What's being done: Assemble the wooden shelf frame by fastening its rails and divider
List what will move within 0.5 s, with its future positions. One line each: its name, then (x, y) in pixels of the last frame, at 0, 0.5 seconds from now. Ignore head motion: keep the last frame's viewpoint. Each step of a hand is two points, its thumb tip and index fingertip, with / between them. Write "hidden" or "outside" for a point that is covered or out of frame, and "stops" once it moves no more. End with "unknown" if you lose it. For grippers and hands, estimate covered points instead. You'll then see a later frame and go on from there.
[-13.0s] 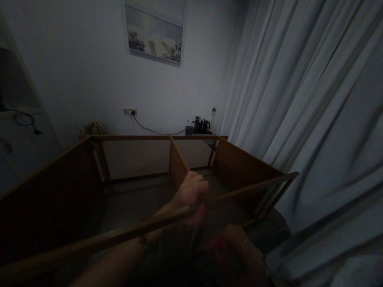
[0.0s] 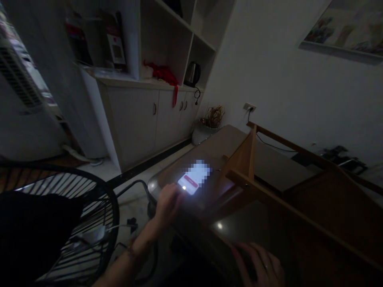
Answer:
left hand: (181, 194)/(182, 199) (188, 176)/(187, 181)

